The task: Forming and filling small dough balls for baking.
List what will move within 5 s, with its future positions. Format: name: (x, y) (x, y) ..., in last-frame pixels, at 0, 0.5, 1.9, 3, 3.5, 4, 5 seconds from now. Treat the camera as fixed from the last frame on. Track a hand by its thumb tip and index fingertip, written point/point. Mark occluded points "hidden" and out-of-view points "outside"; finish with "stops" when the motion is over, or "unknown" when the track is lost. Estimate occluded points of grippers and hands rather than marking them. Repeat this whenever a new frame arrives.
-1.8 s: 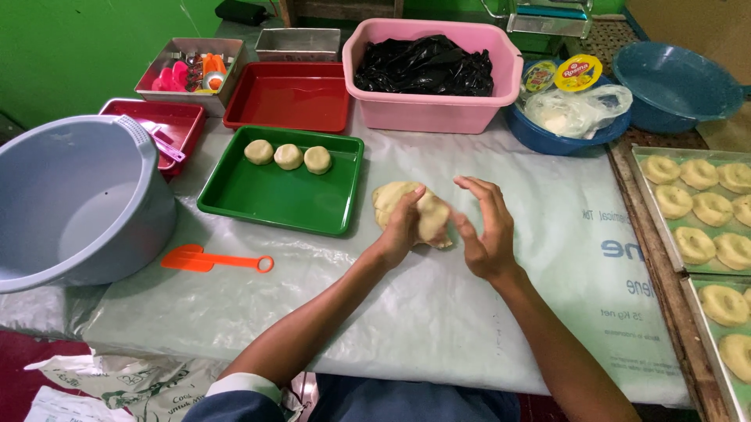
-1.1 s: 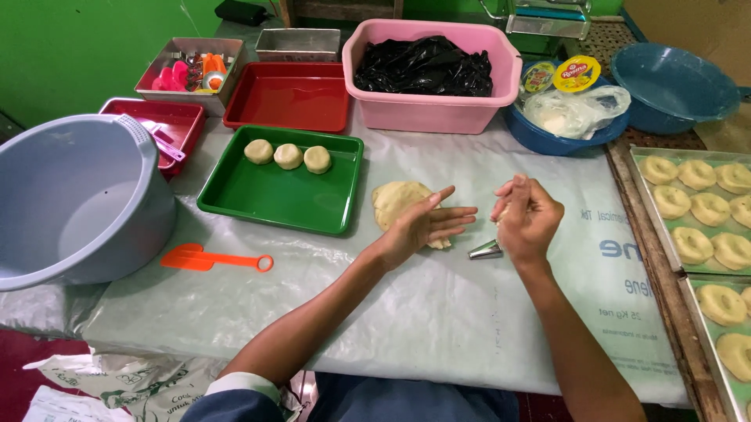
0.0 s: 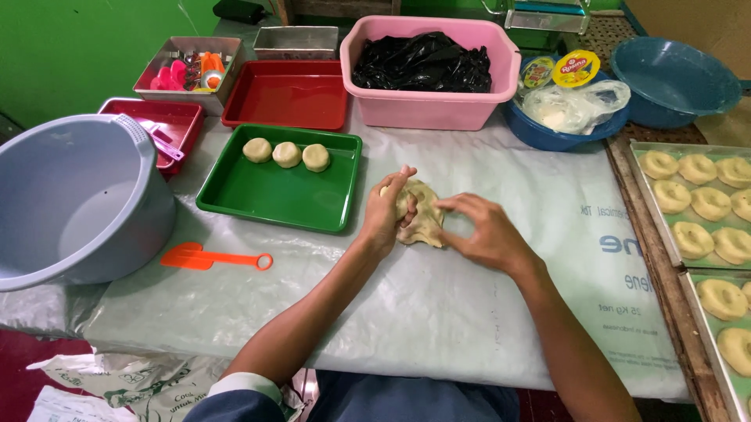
small dough ball: (398, 203) (398, 210) (410, 205) (400, 212) (415, 209) (417, 208) (442, 206)
left hand: (407, 171)/(415, 172) (411, 188)/(414, 183) (436, 201)/(435, 176) (391, 175)/(416, 188) (431, 192)/(424, 178) (431, 200)/(430, 178) (398, 174)/(442, 172)
right hand: (434, 234)/(436, 208) (430, 238)/(434, 223) (460, 194)/(465, 186) (451, 197)/(444, 192) (453, 195)/(443, 194) (453, 197)/(444, 199) (428, 223)/(437, 183)

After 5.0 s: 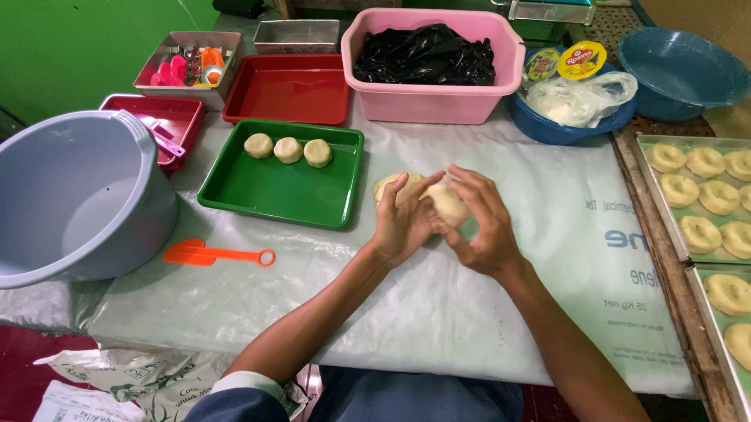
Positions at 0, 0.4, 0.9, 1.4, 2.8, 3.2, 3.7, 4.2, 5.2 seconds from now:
small dough ball: (447, 204) (484, 214) (497, 213) (494, 213) (465, 181) (450, 189) (422, 215) (412, 204) (423, 227)
left hand: (402, 172)/(447, 169) (419, 180)/(456, 169) (434, 191)/(459, 180) (437, 199)/(447, 196) (427, 193)/(454, 165) (416, 205)/(425, 162) (440, 195)/(436, 167) (430, 189)/(426, 181) (392, 171)/(442, 167)
right hand: (432, 221)/(442, 181) (461, 193)/(456, 202) (493, 178)/(481, 207) (507, 171)/(491, 207) (480, 184)/(472, 163) (468, 197)/(457, 167) (426, 236)/(429, 213) (438, 218)/(443, 197) (410, 248)/(402, 213)

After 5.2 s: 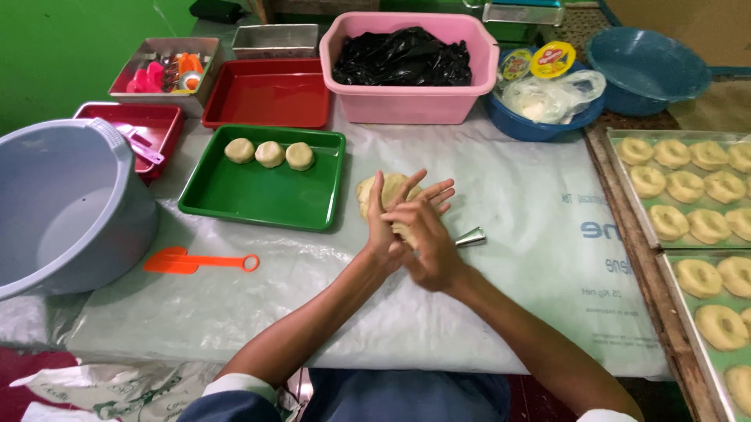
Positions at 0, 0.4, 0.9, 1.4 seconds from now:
small dough ball: (406, 229) (414, 202) (431, 217) (399, 219)
left hand: (374, 174)/(423, 169) (372, 189)/(406, 161) (411, 216)/(425, 171) (375, 179)/(385, 153)
right hand: (394, 249)/(384, 215) (414, 188)/(405, 139) (459, 194)/(453, 125) (402, 222)/(409, 163)

